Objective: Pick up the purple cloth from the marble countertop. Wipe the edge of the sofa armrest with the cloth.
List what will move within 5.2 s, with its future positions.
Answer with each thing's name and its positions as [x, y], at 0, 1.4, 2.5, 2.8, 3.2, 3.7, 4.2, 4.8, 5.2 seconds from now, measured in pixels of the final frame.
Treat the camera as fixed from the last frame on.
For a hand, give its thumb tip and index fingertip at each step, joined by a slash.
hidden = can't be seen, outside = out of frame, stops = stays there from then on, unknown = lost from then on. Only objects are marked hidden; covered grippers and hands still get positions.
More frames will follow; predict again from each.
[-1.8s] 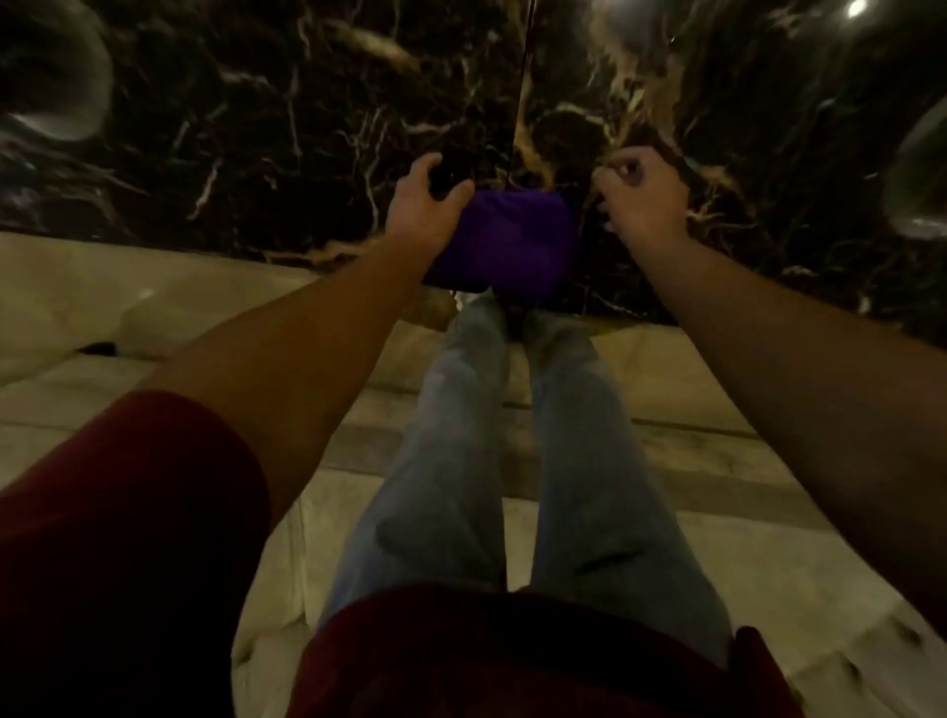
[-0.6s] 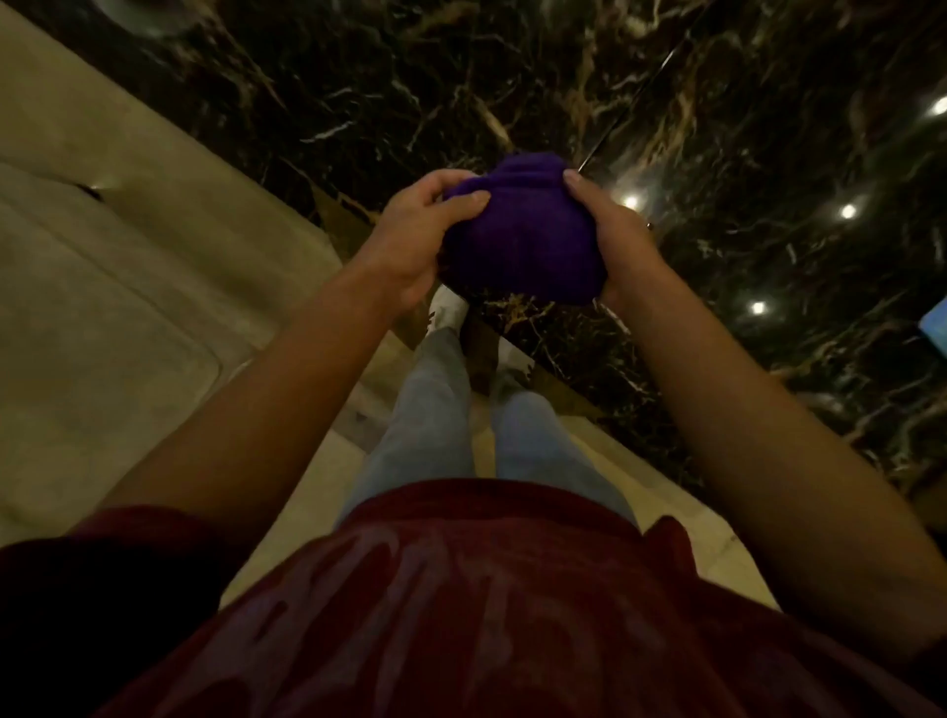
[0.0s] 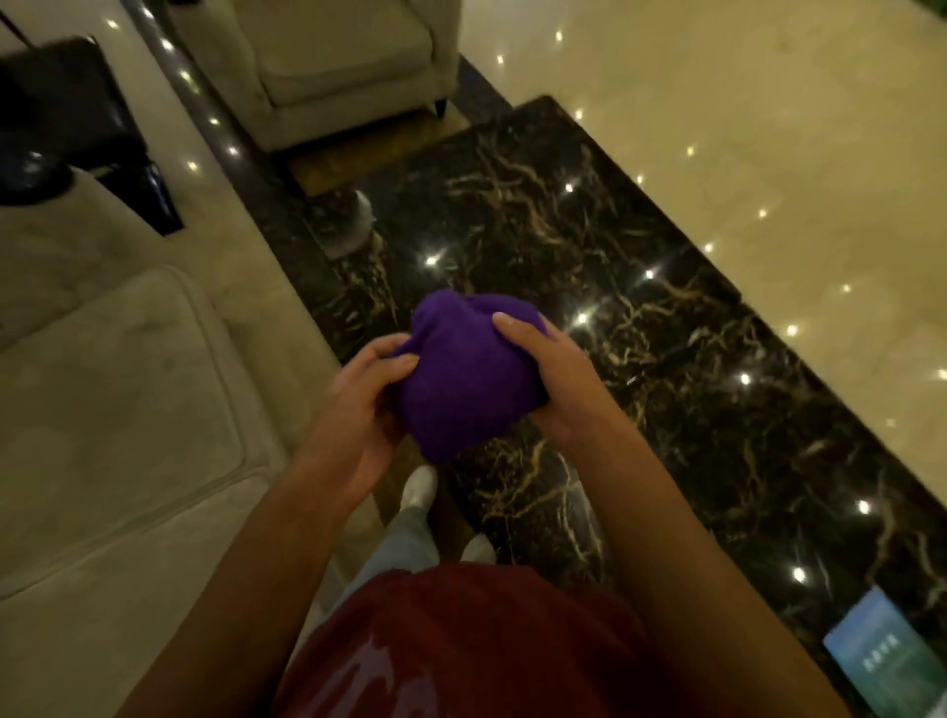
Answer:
purple cloth: [468, 370] outside outside outside outside outside outside outside outside
left hand: [408, 365]/[421, 338] outside outside outside outside outside outside outside outside
right hand: [487, 321]/[484, 306] outside outside outside outside outside outside outside outside

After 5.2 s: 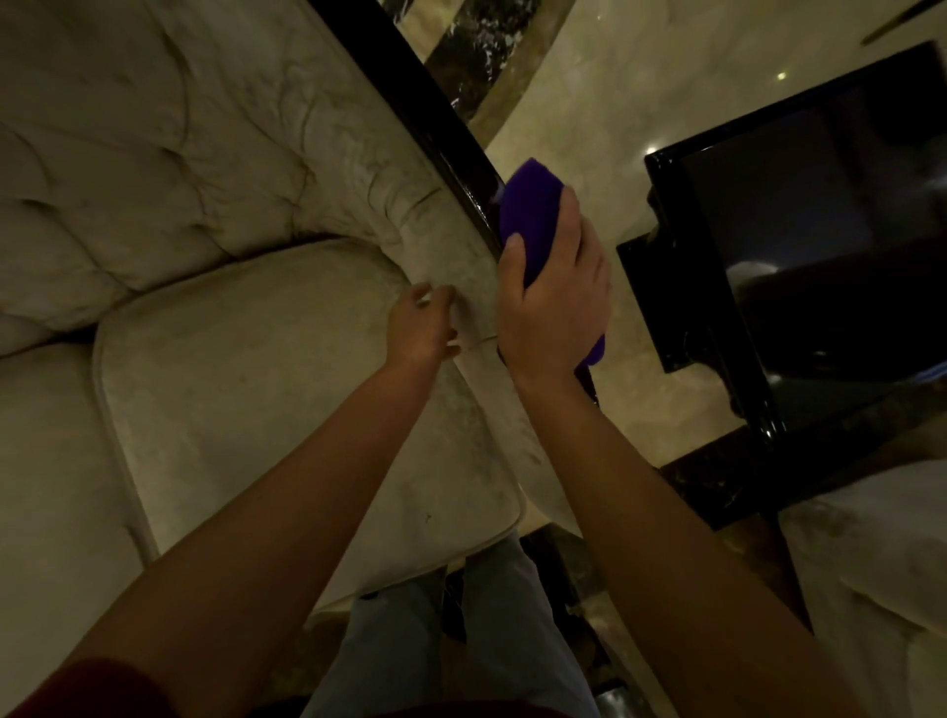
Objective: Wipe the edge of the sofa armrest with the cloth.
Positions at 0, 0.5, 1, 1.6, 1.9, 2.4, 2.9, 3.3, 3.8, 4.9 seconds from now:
purple cloth: [536, 244] [542, 306] [481, 191] [369, 17] [374, 14] [525, 261] [406, 64] outside outside outside
left hand: [448, 287]/[428, 283] [408, 209]/[377, 193] [431, 226]/[377, 201] [423, 213]/[411, 229] [430, 244]/[415, 251] [442, 277]/[431, 289] [336, 127]/[304, 91] outside outside outside
right hand: [522, 234]/[576, 193] [528, 316]/[560, 272] [463, 199]/[482, 149] [354, 44]/outside [361, 55]/outside [506, 296]/[530, 240] [387, 95]/[410, 24] outside outside outside

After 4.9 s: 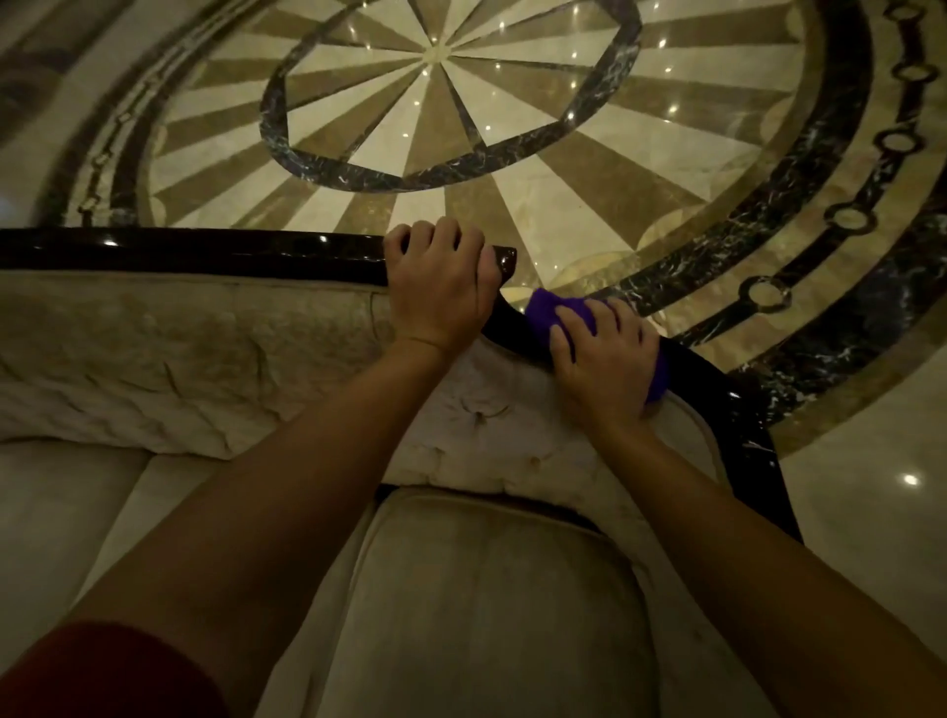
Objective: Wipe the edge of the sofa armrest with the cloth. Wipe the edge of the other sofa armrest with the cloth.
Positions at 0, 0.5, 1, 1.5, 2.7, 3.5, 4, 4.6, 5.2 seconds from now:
purple cloth: [580, 329] [536, 323] [580, 327] [539, 320] [773, 531] outside outside outside outside
left hand: [476, 244]/[460, 258] [492, 287]/[468, 237] [501, 305]/[469, 242] [495, 302]/[463, 248] [548, 461]/[514, 389] outside outside outside outside
right hand: [563, 324]/[573, 307] [511, 312]/[521, 289] [563, 333]/[577, 306] [528, 326]/[533, 306] [752, 581]/[794, 518] outside outside outside outside

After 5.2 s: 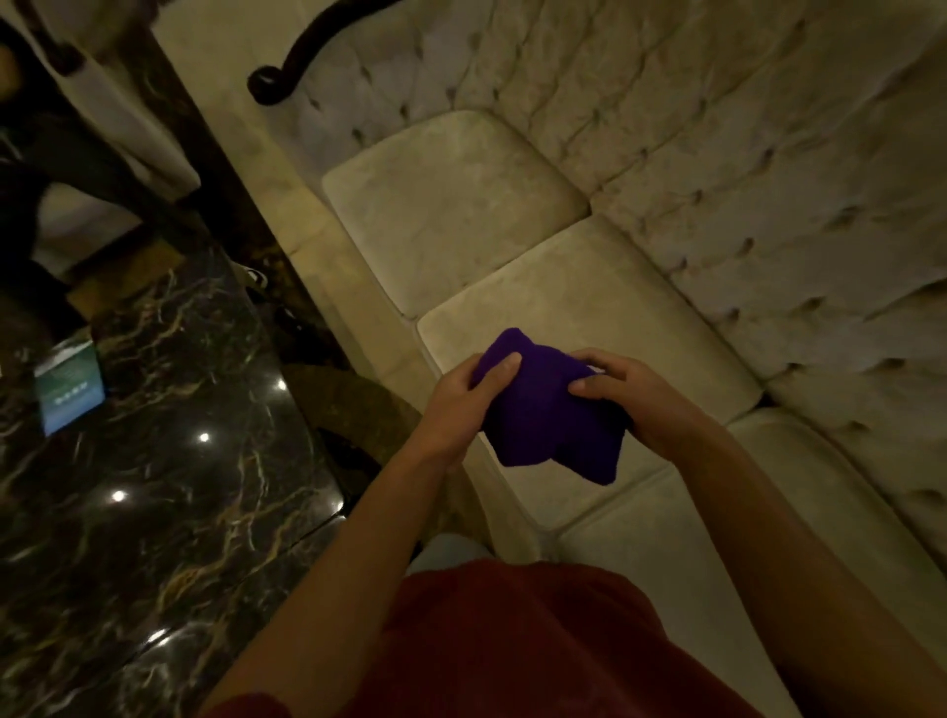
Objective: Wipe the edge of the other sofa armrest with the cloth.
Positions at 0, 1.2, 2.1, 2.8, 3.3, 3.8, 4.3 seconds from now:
purple cloth: [545, 406] [269, 103] [240, 18] [269, 64] [286, 65] [297, 27] outside
left hand: [514, 356]/[516, 356] [259, 80]/[265, 83] [200, 24]/[199, 14] [257, 74]/[261, 69] [253, 82]/[263, 76] [266, 48]/[278, 48] [317, 41]/[313, 26]
right hand: [565, 389]/[550, 367] [265, 107]/[285, 80] [236, 17]/[252, 3] [262, 66]/[279, 59] [280, 71]/[290, 59] [289, 30]/[302, 18] outside

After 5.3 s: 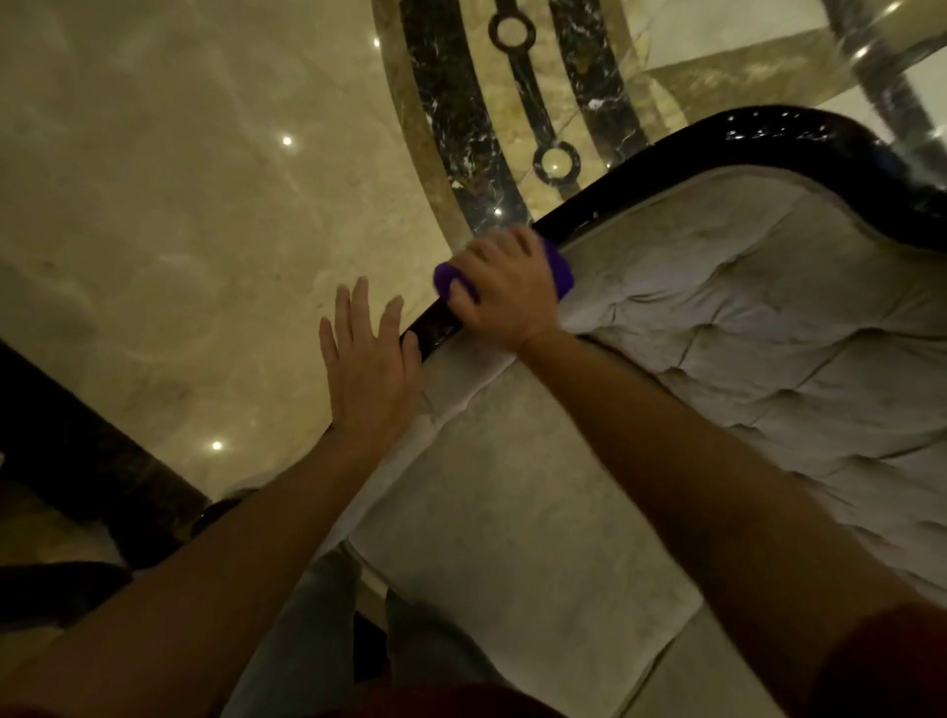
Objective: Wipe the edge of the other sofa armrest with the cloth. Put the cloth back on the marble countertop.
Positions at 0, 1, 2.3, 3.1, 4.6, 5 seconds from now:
purple cloth: [503, 274] [587, 235] [895, 179] outside outside outside
left hand: [406, 334]/[393, 304] [446, 309]/[430, 293] [672, 151]/[639, 130] [677, 157]/[627, 150] outside outside
right hand: [462, 277]/[472, 268] [492, 227]/[507, 231] [809, 72]/[809, 85] outside outside outside

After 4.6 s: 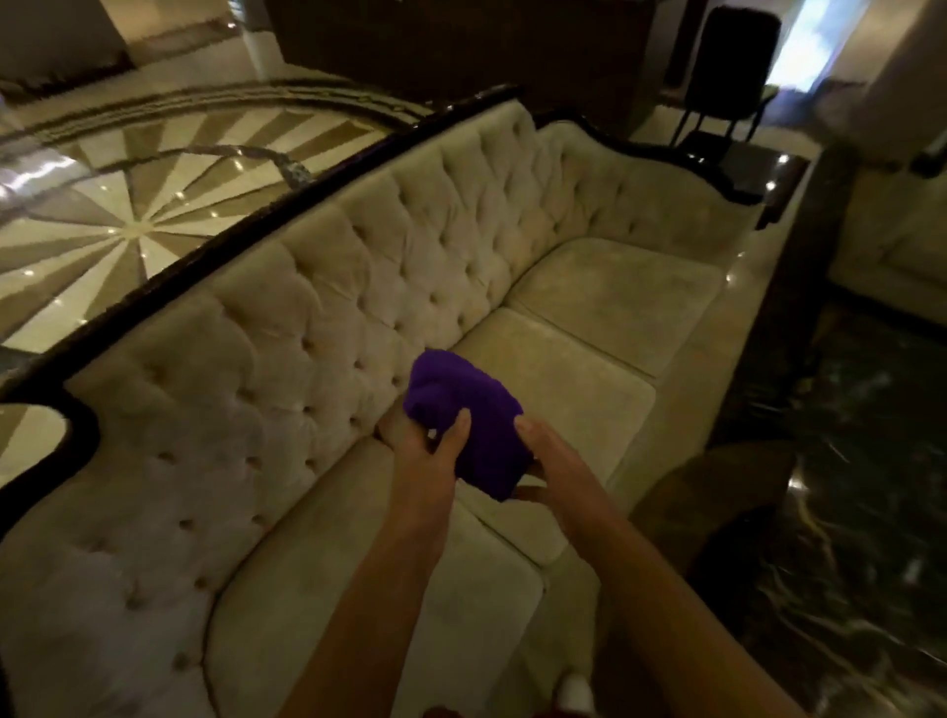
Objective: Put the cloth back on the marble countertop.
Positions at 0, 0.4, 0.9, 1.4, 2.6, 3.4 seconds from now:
purple cloth: [468, 420] [723, 409] [919, 449] outside outside [842, 599]
left hand: [467, 411]/[456, 383] [721, 435]/[717, 401] [908, 453]/[905, 432] outside outside [848, 582]/[859, 597]
right hand: [517, 420]/[502, 418] [757, 437]/[733, 409] [942, 467]/[918, 453] outside outside [839, 611]/[863, 630]

